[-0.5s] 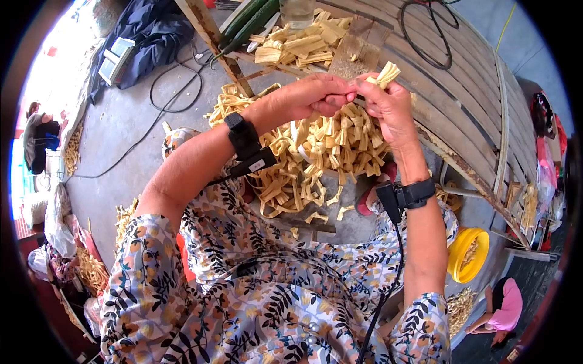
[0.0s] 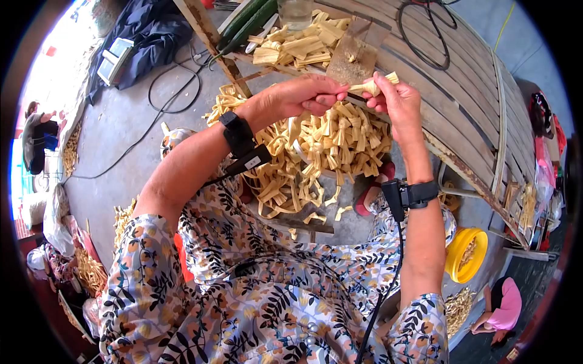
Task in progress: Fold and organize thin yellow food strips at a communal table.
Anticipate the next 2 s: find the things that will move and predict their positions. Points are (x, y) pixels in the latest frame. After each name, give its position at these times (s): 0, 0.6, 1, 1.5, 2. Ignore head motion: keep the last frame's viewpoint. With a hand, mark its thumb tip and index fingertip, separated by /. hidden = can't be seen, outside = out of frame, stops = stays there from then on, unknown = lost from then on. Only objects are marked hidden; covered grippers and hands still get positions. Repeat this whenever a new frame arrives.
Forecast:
knotted yellow food strip: (372, 86) (381, 67) (385, 46) (386, 66) (365, 87)
left hand: (345, 85)/(341, 99) (348, 67)/(346, 77) (347, 32)/(344, 37) (335, 38)/(334, 40) (357, 92)/(355, 97)
right hand: (378, 75)/(368, 83) (393, 58)/(385, 69) (402, 44)/(393, 52) (393, 61)/(390, 75) (376, 88)/(372, 81)

